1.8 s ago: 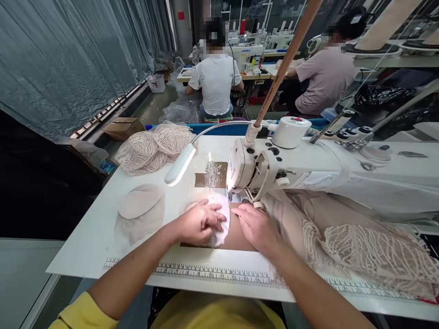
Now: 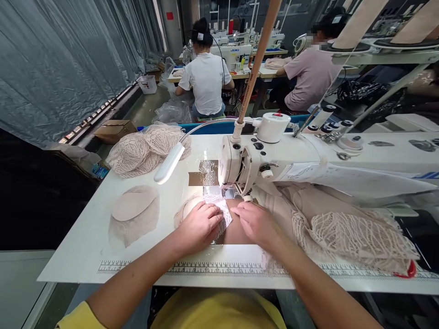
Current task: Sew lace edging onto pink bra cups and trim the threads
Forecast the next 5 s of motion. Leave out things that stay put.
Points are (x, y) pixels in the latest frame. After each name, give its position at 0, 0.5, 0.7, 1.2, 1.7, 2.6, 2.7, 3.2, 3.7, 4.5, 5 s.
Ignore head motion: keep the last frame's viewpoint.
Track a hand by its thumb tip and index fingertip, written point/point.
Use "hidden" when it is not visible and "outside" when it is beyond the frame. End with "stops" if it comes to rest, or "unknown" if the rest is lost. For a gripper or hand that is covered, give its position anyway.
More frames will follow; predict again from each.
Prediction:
pink bra cup with lace: (200, 217) (201, 218) (201, 216) (198, 209) (196, 190) (195, 186) (195, 188) (204, 210) (204, 215) (204, 205) (203, 197)
left hand: (219, 225)/(226, 221) (213, 224)/(226, 216) (212, 224)/(225, 213) (210, 218)/(223, 208) (214, 205)/(224, 202) (212, 198)/(222, 192) (210, 198)/(215, 193) (216, 208)/(216, 207) (216, 211)/(221, 204) (216, 210)/(225, 200) (218, 205)/(224, 200)
right hand: (243, 213)/(234, 219) (244, 224)/(234, 228) (246, 226)/(234, 227) (239, 220)/(231, 223) (235, 211)/(225, 207) (234, 205)/(223, 200) (234, 205)/(224, 200) (237, 204)/(229, 203) (236, 210)/(224, 204) stops

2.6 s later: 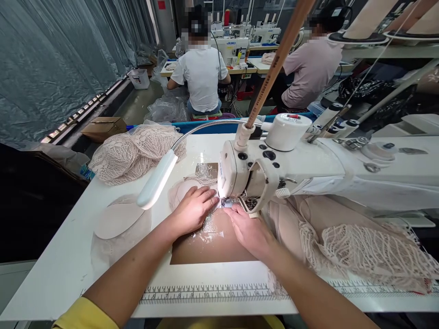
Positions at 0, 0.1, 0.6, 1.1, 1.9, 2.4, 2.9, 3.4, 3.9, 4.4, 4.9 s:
pink bra cup with lace: (191, 194) (192, 197) (201, 222) (202, 228) (202, 215) (201, 206) (199, 202) stops
left hand: (210, 208)/(221, 200) (208, 208)/(214, 201) (215, 219)/(215, 218) (215, 224)/(221, 214) (215, 221)/(224, 210) (218, 216)/(224, 210) (216, 212)/(222, 203) (217, 224)/(223, 217) (218, 221)/(224, 212) (219, 218)/(223, 211) (216, 218)/(212, 222)

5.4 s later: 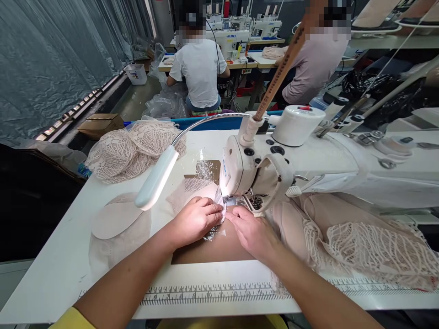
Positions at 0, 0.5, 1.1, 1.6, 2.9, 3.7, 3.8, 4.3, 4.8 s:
pink bra cup with lace: (198, 202) (197, 201) (196, 197) (196, 193) (187, 183) stops
pink bra cup with lace: (119, 227) (119, 227) (119, 227) (119, 227) (109, 230) (211, 258) (212, 250) (220, 246) (218, 243)
left hand: (220, 220)/(224, 218) (220, 219)/(224, 215) (219, 219)/(224, 214) (218, 217)/(224, 210) (172, 195)/(166, 181) (209, 235)/(209, 232) (208, 222)/(203, 220) (216, 215)/(219, 208) (211, 209)/(218, 206)
right hand: (237, 220)/(225, 216) (237, 221)/(223, 215) (240, 221)/(224, 213) (242, 218)/(225, 208) (238, 218)/(225, 213) (228, 243)/(230, 248) (228, 238)/(230, 245) (231, 227)/(227, 224) (230, 224)/(224, 214)

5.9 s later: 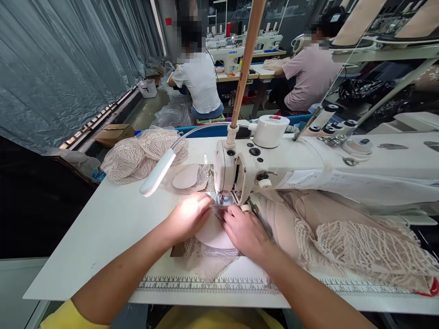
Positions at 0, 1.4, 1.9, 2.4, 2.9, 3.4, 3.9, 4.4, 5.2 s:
pink bra cup with lace: (213, 236) (202, 225) (201, 225) (199, 219) (199, 219) (199, 216) (200, 211) (199, 206) (200, 206)
left hand: (211, 208)/(216, 208) (215, 226)/(221, 216) (215, 225)/(219, 218) (211, 217)/(219, 211) (213, 221)/(226, 213) (213, 217)/(224, 209) (212, 214)/(224, 208) (211, 211)/(221, 201) (209, 211)/(209, 217)
right hand: (226, 220)/(223, 217) (236, 213)/(227, 208) (235, 218)/(222, 215) (235, 214)/(226, 207) (233, 216)/(221, 207) (233, 214)/(222, 206) (233, 215)/(221, 208) (232, 213)/(222, 207) (236, 216)/(221, 208)

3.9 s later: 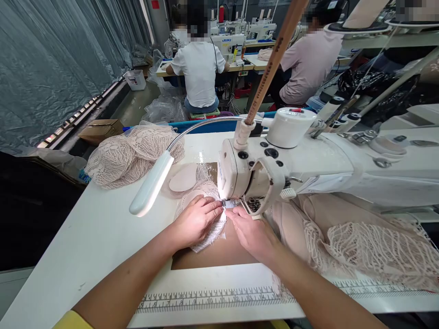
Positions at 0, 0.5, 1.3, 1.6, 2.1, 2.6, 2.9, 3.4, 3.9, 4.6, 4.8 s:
pink bra cup with lace: (201, 216) (200, 210) (201, 211) (201, 211) (201, 211) (201, 209) (201, 208) (201, 209) (201, 209) (201, 207) (201, 205)
left hand: (214, 219)/(227, 211) (213, 215)/(223, 204) (212, 217)/(211, 223) (215, 225)/(219, 219) (213, 231)/(224, 218) (207, 226)/(221, 218) (209, 227)/(221, 223) (209, 229)/(223, 230) (210, 230)/(223, 232) (218, 221)/(225, 212) (217, 220)/(225, 212)
right hand: (237, 219)/(224, 211) (235, 217)/(224, 209) (240, 220)/(223, 211) (238, 224)/(221, 215) (240, 223)/(225, 215) (241, 225)/(223, 219) (239, 232)/(223, 231) (239, 233)/(224, 232) (239, 233)/(223, 231) (240, 231)/(228, 232) (241, 226)/(226, 225)

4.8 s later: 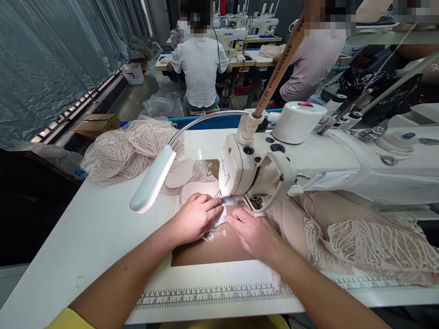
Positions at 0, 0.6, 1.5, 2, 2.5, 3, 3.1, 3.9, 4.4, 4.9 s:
pink bra cup with lace: (201, 202) (199, 193) (198, 191) (201, 215) (200, 214) (201, 212) (201, 211) (198, 206) (195, 199) (192, 194)
left hand: (217, 217)/(226, 209) (212, 213)/(225, 207) (213, 210)/(224, 202) (214, 224)/(210, 215) (216, 224)/(224, 214) (221, 221)/(226, 208) (222, 220)/(227, 207) (220, 218)/(227, 208) (213, 215)/(224, 205) (212, 209)/(219, 197)
right hand: (241, 223)/(227, 222) (240, 216)/(225, 204) (241, 219)/(225, 208) (243, 217)/(227, 206) (240, 223)/(224, 217) (240, 220)/(227, 214) (240, 219)/(227, 214) (239, 228)/(228, 225) (239, 223)/(225, 214) (238, 219)/(226, 210)

